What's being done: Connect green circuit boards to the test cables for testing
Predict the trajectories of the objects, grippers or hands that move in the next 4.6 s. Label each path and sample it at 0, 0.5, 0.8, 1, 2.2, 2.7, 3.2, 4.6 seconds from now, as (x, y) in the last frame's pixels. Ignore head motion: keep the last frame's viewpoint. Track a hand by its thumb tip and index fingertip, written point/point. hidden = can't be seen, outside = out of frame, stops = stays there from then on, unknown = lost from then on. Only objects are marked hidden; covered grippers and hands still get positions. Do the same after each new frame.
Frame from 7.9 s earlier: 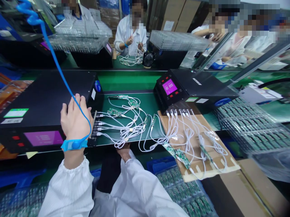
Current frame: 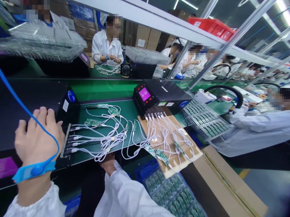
left hand: (65, 121)/(55, 106) (61, 120)/(55, 107) (56, 122)/(52, 110) (54, 123)/(52, 110) stops

